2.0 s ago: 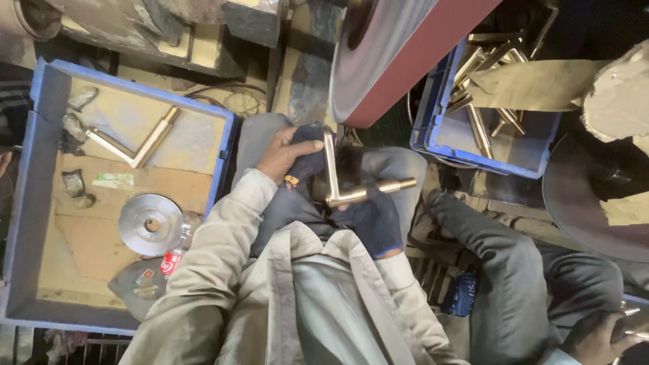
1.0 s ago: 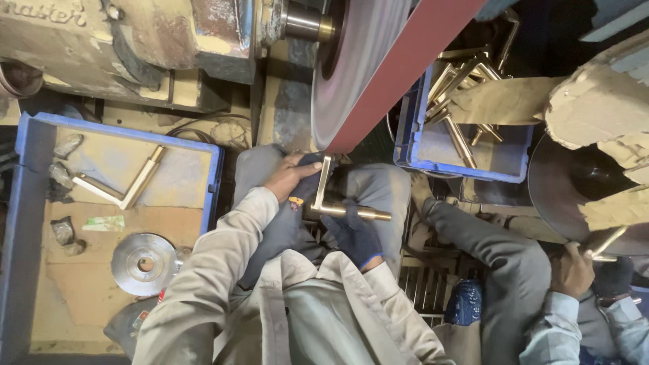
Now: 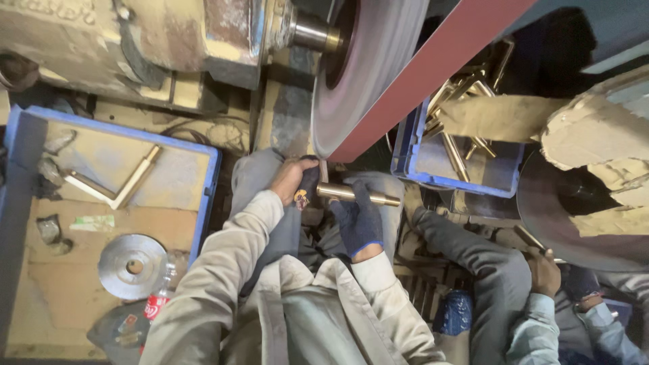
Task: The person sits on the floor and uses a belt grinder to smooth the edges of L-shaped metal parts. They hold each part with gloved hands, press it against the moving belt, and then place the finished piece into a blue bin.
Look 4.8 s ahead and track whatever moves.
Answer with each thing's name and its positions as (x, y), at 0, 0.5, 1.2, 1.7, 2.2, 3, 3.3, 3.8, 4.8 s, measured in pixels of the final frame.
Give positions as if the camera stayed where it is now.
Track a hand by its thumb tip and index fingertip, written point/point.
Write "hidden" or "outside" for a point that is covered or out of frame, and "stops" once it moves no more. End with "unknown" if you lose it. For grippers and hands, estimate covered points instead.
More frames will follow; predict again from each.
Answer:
L-shaped brass handle: (330, 190) (335, 223) (340, 215) (340, 179) (333, 169) (331, 192) (325, 233) (317, 245) (243, 265)
dark cloth pad with orange cuff: (308, 182) (308, 202) (308, 190) (311, 174) (309, 170) (307, 191) (296, 220) (282, 223) (226, 276)
left hand: (312, 160)/(318, 163) (313, 180)/(315, 181) (313, 174)/(314, 173) (312, 158)/(319, 158) (309, 149)/(317, 152) (306, 170)/(312, 178) (299, 201)/(304, 187) (288, 209)/(296, 188) (258, 278)/(224, 247)
right hand: (355, 191)/(349, 186) (366, 214)/(355, 213) (376, 208)/(365, 205) (372, 175)/(357, 173) (364, 162)/(348, 160) (365, 187)/(354, 185) (360, 219)/(342, 215) (360, 229)/(338, 224) (252, 267)/(244, 254)

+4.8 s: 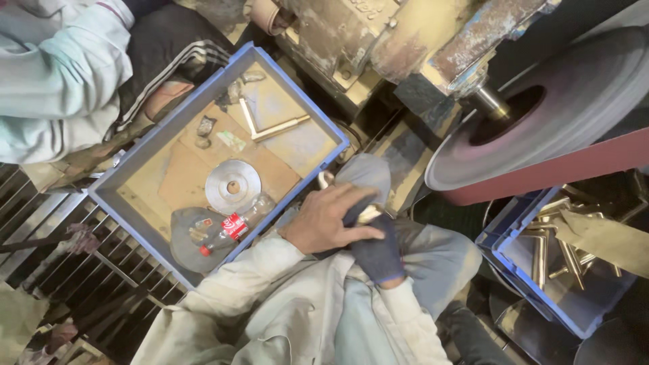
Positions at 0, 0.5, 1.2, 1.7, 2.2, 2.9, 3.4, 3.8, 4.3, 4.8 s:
L-shaped brass handle: (365, 213) (301, 153) (319, 136) stops
dark cloth pad with orange cuff: (352, 211) (291, 155) (340, 145) (392, 181) (402, 176) (401, 163) (399, 168) stops
left hand: (373, 228)/(366, 191) (309, 164)/(306, 147) (353, 156)/(348, 146) (398, 185)/(402, 172) (404, 179)/(411, 166) (407, 165)/(411, 153) (405, 171)/(411, 158) stops
right hand: (350, 226)/(352, 213) (379, 233)/(388, 217) (538, 290)/(544, 284) (591, 291)/(595, 295) (578, 303)/(589, 306) (580, 294)/(591, 299) (584, 283)/(596, 288) (578, 278)/(592, 281) (556, 258)/(574, 255) (547, 257)/(569, 251)

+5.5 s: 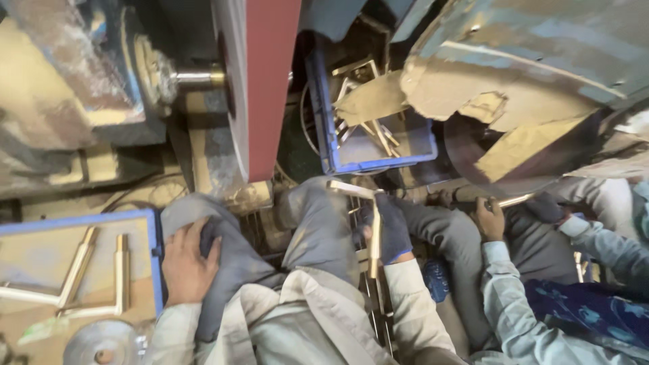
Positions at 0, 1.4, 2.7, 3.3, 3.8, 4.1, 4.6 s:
L-shaped brass handle: (374, 208) (296, 229) (290, 193) (275, 193) (274, 193) (277, 192) (267, 195)
dark cloth pad with orange cuff: (208, 237) (243, 257) (250, 219) (237, 222) (239, 220) (241, 219) (233, 219)
left hand: (219, 239)/(206, 218) (253, 248)/(249, 227) (252, 204)/(256, 198) (236, 205)/(237, 200) (238, 203)/(241, 197) (241, 203)/(243, 197) (233, 202)/(237, 199)
right hand: (381, 198)/(369, 208) (300, 239)/(298, 223) (294, 194)/(297, 184) (276, 191)/(278, 180) (278, 188)/(280, 174) (280, 189)/(282, 175) (270, 185)/(272, 170)

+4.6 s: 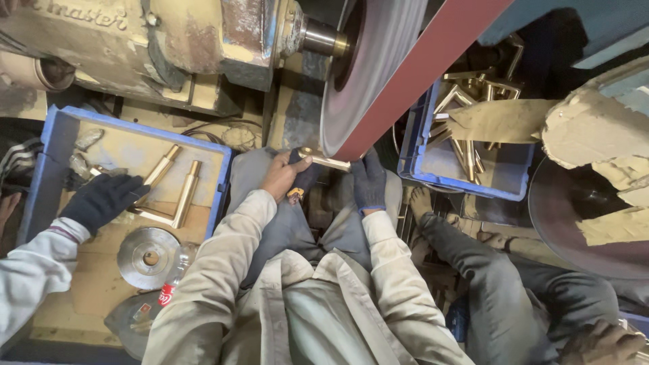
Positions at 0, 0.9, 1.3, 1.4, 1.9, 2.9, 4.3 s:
L-shaped brass handle: (346, 165) (350, 167) (349, 167) (346, 167) (354, 168) (350, 165) (358, 179)
dark cloth pad with orange cuff: (304, 175) (311, 176) (311, 176) (308, 177) (314, 178) (310, 175) (309, 189)
left hand: (311, 159)/(314, 157) (315, 159)/(318, 160) (315, 160)/(318, 159) (312, 159)/(314, 158) (319, 162)/(321, 162) (314, 157)/(316, 156) (318, 174)/(320, 168)
right hand: (355, 157)/(362, 143) (363, 157)/(362, 157) (363, 155)/(360, 157) (360, 153)/(357, 152) (367, 153)/(362, 159) (363, 149)/(358, 147) (366, 167)/(363, 166)

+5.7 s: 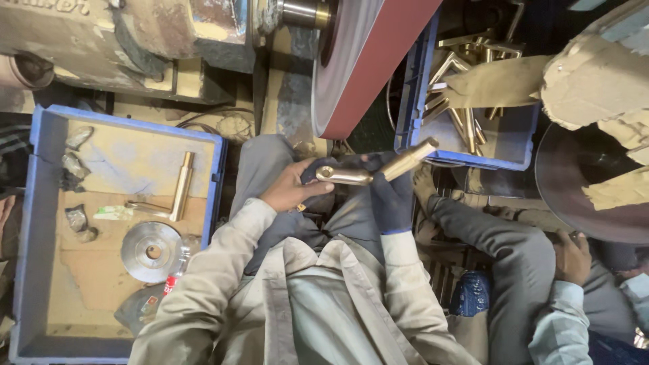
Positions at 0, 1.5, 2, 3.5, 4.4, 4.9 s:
L-shaped brass handle: (371, 176) (359, 154) (365, 155) (349, 150) (335, 146) (341, 151)
dark cloth pad with orange cuff: (315, 179) (318, 160) (313, 165) (312, 162) (307, 161) (304, 165)
left hand: (329, 187)/(332, 163) (328, 149)/(329, 151) (326, 163)/(327, 150) (324, 151)/(325, 146) (317, 148)/(318, 146) (317, 153)/(315, 149)
right hand: (379, 175)/(383, 156) (366, 133)/(370, 140) (369, 153)/(378, 137) (357, 148)/(364, 125) (347, 139)/(353, 127) (353, 144)/(360, 125)

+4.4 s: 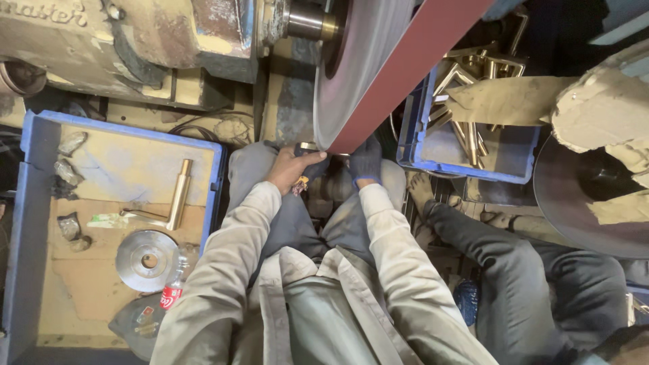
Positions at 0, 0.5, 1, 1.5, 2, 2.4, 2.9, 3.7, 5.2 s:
L-shaped brass handle: (339, 153) (346, 159) (344, 158) (335, 150) (340, 157) (333, 156) (355, 186) (361, 168) (346, 152)
dark cloth pad with orange cuff: (311, 168) (308, 173) (305, 173) (305, 166) (302, 172) (300, 168) (305, 184) (316, 175) (306, 166)
left hand: (321, 156)/(322, 153) (322, 161)/(320, 157) (320, 160)/(319, 153) (318, 152)/(317, 148) (319, 158)/(314, 153) (315, 156)/(312, 152) (321, 179)/(321, 166) (322, 162)/(326, 157) (310, 147)/(313, 146)
right hand: (351, 146)/(357, 134) (358, 152)/(365, 134) (354, 152)/(360, 141) (343, 147)/(347, 139) (347, 154)/(353, 147) (343, 150)/(346, 142) (366, 171)/(363, 162) (379, 148)/(366, 158) (362, 141)/(355, 142)

